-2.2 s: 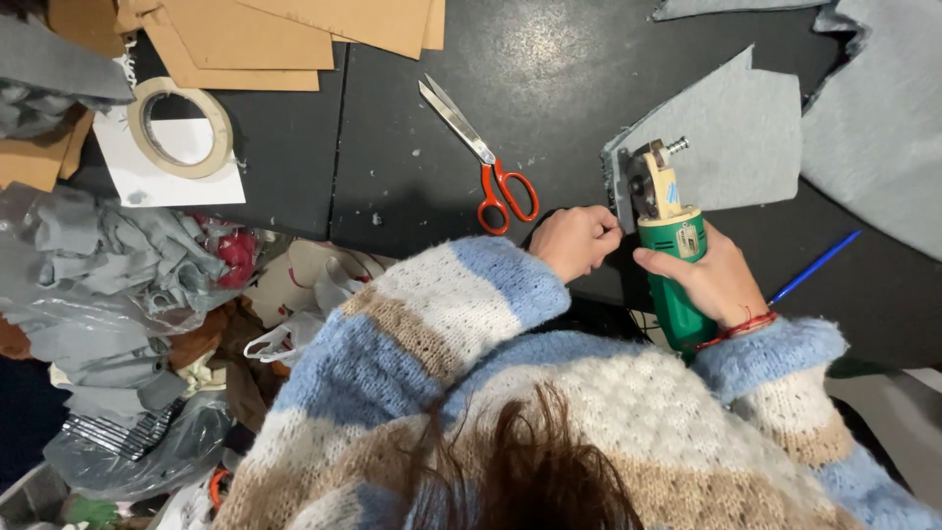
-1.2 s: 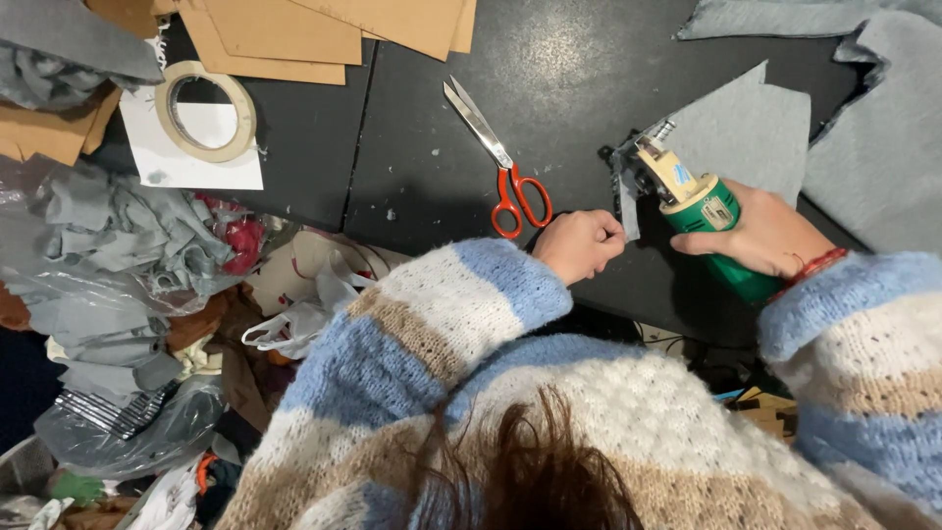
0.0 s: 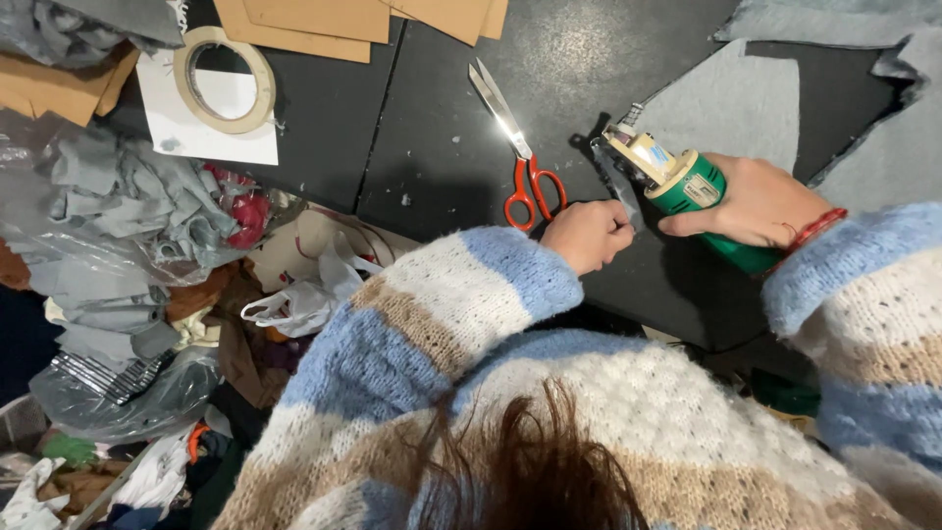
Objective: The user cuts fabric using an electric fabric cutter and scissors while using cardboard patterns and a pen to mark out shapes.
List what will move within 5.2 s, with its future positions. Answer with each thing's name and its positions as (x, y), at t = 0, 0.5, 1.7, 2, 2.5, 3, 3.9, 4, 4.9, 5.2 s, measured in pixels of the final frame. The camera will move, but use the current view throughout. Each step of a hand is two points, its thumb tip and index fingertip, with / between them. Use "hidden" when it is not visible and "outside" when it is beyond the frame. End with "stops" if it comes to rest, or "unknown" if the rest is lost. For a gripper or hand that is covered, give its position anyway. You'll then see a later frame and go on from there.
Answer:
green electric fabric cutter: (687, 191) (680, 190) (673, 295) (685, 299) (827, 321) (814, 317) (721, 232) (716, 232) (712, 209) (710, 207)
small gray fabric panel: (729, 115) (729, 115) (729, 115) (691, 187) (830, 160) outside hidden hidden hidden hidden
gray fabric offcut strip: (618, 187) (617, 206) hidden hidden hidden hidden hidden hidden hidden hidden
long angular gray fabric panel: (810, 21) (810, 21) (810, 21) (810, 21) (810, 21) (810, 21) (682, 31) (669, 27) stops
left hand: (624, 235)/(620, 242) (615, 255)/(613, 262) (473, 189)/(478, 194) (603, 181)/(589, 181) (749, 153)/(713, 166) outside (546, 71)/(523, 40) (541, 42)/outside (547, 152)/(558, 121) (546, 156)/(558, 130)
right hand: (673, 229)/(690, 193) (665, 229)/(682, 184) (670, 334)/(670, 278) (679, 341)/(688, 290) (783, 331)/(822, 336) (771, 319)/(803, 315) (713, 272)/(725, 238) (710, 270)/(719, 231) (697, 247)/(706, 210) (696, 244)/(706, 208)

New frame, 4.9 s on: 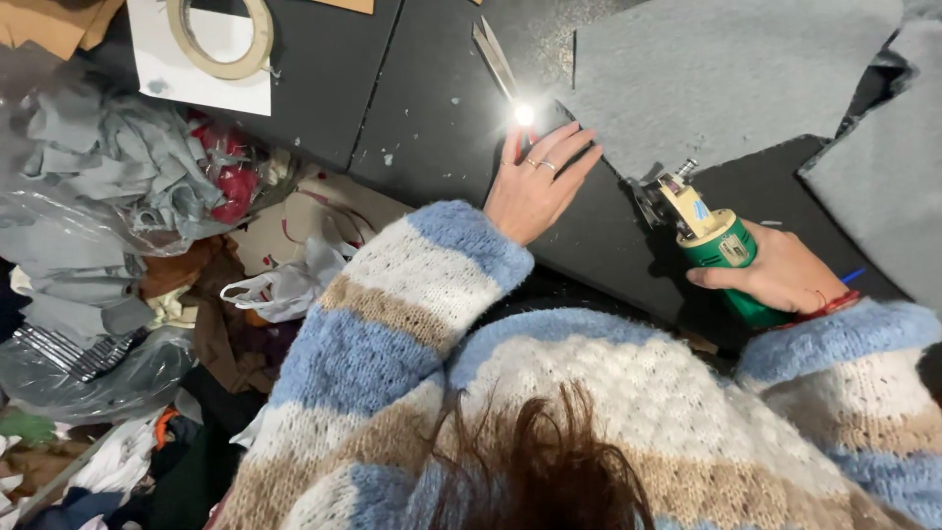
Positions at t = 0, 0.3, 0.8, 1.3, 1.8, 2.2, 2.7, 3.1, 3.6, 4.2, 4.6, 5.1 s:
green electric fabric cutter: (718, 247) (715, 247) (710, 242) (707, 231) (699, 224) (730, 300) (723, 286) (687, 234) (669, 207) (645, 168) (648, 163) (827, 265)
thin gray fabric sliver: hidden hidden hidden hidden hidden hidden hidden hidden (576, 154) (581, 159) (597, 181) (441, 72)
left hand: (578, 172)/(596, 145) (576, 175)/(594, 153) (577, 174)/(596, 142) (582, 172)/(588, 155) (582, 172)/(589, 147) (581, 173)/(593, 138) (608, 178)/(599, 177) (600, 183)/(598, 183) (605, 186)/(604, 186) (600, 195)/(603, 189) (588, 206)/(583, 209) (525, 82)/(516, 51)
right hand: (702, 281)/(710, 247) (700, 279)/(711, 245) (697, 274)/(707, 238) (694, 266)/(705, 228) (685, 258)/(696, 220) (725, 334)/(727, 289) (708, 317)/(714, 278) (672, 265)/(683, 233) (660, 242)/(673, 209) (637, 207)/(658, 176) (638, 210)/(651, 179) (760, 289)/(806, 272)

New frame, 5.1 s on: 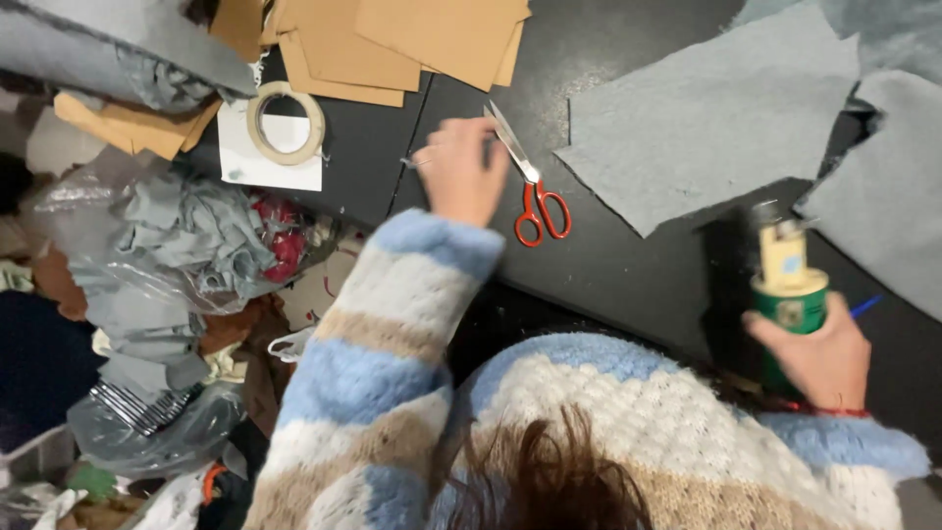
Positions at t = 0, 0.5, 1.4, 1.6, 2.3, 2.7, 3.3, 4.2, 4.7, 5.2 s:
green electric fabric cutter: (790, 302) (780, 243) (744, 340) stops
red-handled scissors: (530, 175) (530, 175) (585, 221) (605, 245) (589, 258) (557, 265) (566, 257) (566, 262) (568, 262) (618, 250)
long angular gray fabric panel: (706, 125) (642, 103) (518, 197) (536, 220) (518, 247) (516, 249) (533, 245) (536, 240) (539, 236) (524, 237)
thin gray fabric sliver: (412, 162) (407, 206) stops
left hand: (500, 154)/(490, 130) (547, 146)/(540, 133) (483, 210)/(488, 209) (494, 222)/(500, 222) (508, 224)/(510, 229) (525, 228)/(521, 225) (548, 220)/(541, 228) (551, 210)/(542, 225) (557, 211)/(546, 225) (522, 213)/(520, 218)
right hand: (749, 326)/(795, 307) (723, 260)/(789, 248) (584, 258)/(602, 229) (610, 286)/(604, 256) (599, 320)/(584, 279) (563, 327)/(552, 273) (556, 306)/(558, 265) (552, 302)/(556, 266) (551, 296)/(566, 255) (632, 253)/(657, 240)

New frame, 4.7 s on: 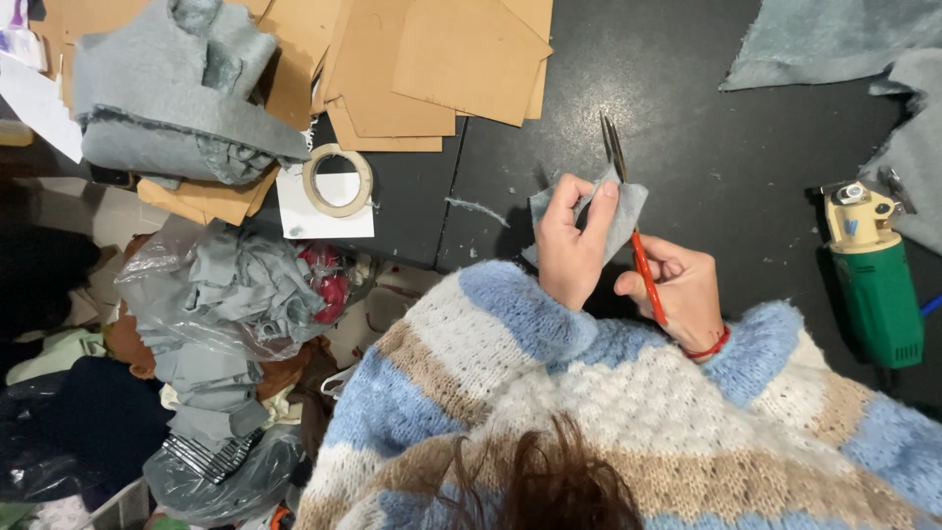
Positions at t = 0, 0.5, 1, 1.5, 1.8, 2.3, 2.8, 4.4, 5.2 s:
red-handled scissors: (631, 224) (667, 217) (593, 261) (593, 261) (593, 261) hidden hidden hidden hidden
long angular gray fabric panel: (596, 218) (577, 222) (564, 242) (559, 203) (513, 205) (567, 207) stops
long gray fabric band: (199, 106) (199, 106) (199, 106) (199, 106) (199, 106) (199, 106) (199, 106) (828, 89) (658, 216)
large gray plush fabric sheet: (174, 152) (174, 152) (174, 152) (174, 152) (174, 152) (174, 152) (174, 152) (329, 141) (344, 144)
left hand: (611, 190)/(601, 207) (576, 198)/(574, 204) (567, 220)/(563, 210) (480, 244)/(490, 218) (486, 273)/(496, 241) (323, 232)/(322, 214) (219, 131)/(204, 96) (297, 164)/(278, 163) (293, 132)/(271, 105)
right hand: (617, 279)/(626, 237) (698, 226)/(724, 210) (679, 251)/(697, 169) (671, 202)/(651, 194) (613, 216)/(599, 199) (616, 165)/(624, 149) (408, 197)/(396, 164) (857, 259)/(864, 244) (683, 203)/(695, 194)

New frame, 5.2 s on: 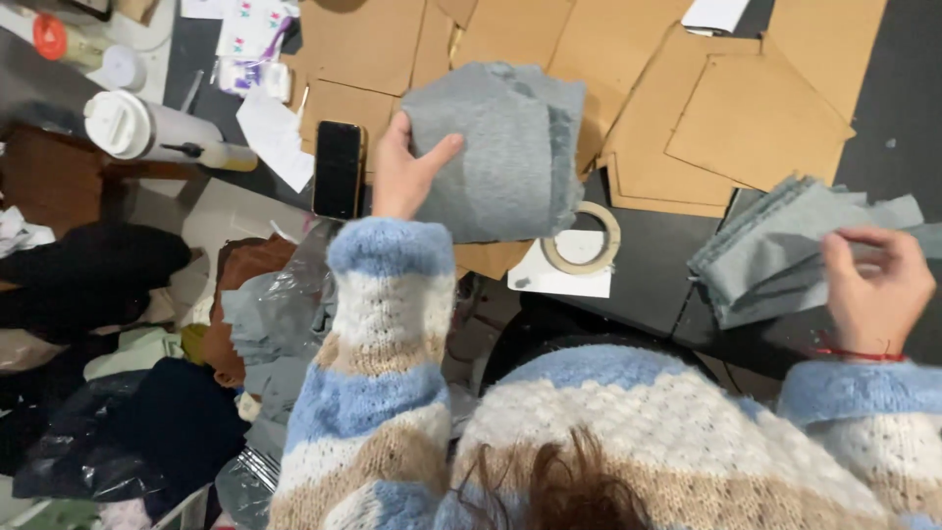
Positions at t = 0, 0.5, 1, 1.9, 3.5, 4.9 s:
long gray fabric band: (839, 253) (803, 257) stops
large gray plush fabric sheet: (493, 159) (485, 164) (466, 291) (490, 282) (857, 157) outside
rounded gray fabric panels: (545, 91) (524, 79) (516, 136) stops
left hand: (455, 145)/(438, 119) (452, 163)/(434, 136) (465, 306)/(444, 268) (475, 222)/(422, 149) (712, 240)/(720, 221) (732, 42)/outside
right hand: (836, 242)/(852, 235) (548, 127)/(565, 95) (532, 282)/(525, 269) (544, 305)/(534, 303) outside unknown

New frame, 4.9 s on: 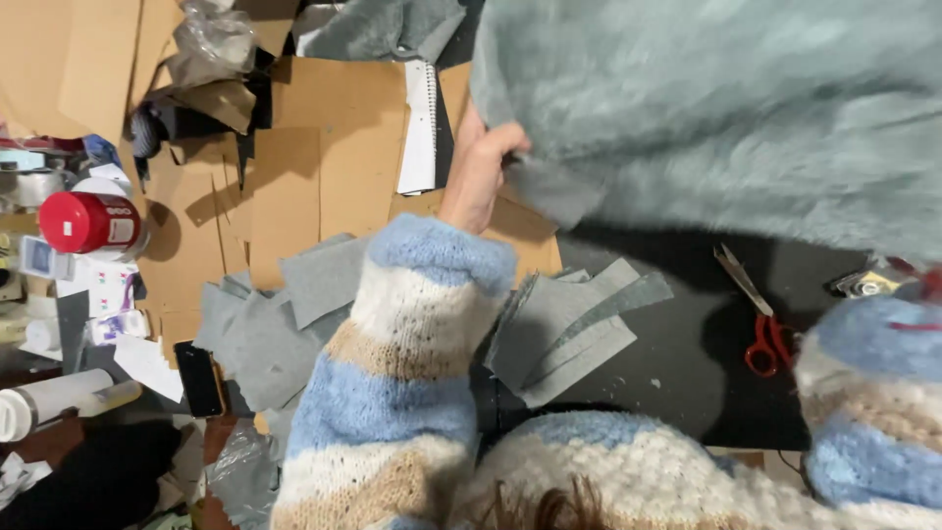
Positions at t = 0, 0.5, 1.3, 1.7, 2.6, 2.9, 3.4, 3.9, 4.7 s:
long angular gray fabric panel: (562, 336) (562, 336) (562, 336) (551, 321) (617, 166) (617, 166) (617, 166) hidden hidden
long gray fabric band: (606, 309) (606, 309) (724, 171) (679, 138) hidden hidden hidden hidden hidden
large gray plush fabric sheet: (714, 118) (648, 161) stops
rounded gray fabric panels: (327, 280) (327, 280) (327, 280) (327, 280) (388, 242) (394, 249) (400, 247) (570, 185) (614, 131)
left hand: (516, 144)/(523, 100) (498, 259)/(492, 235) (554, 319)/(530, 293) (566, 378)/(572, 346) (436, 259)/(404, 220) (427, 243)/(420, 239) (383, 236)/(383, 233) (518, 191)/(486, 98) (511, 305)/(523, 284)

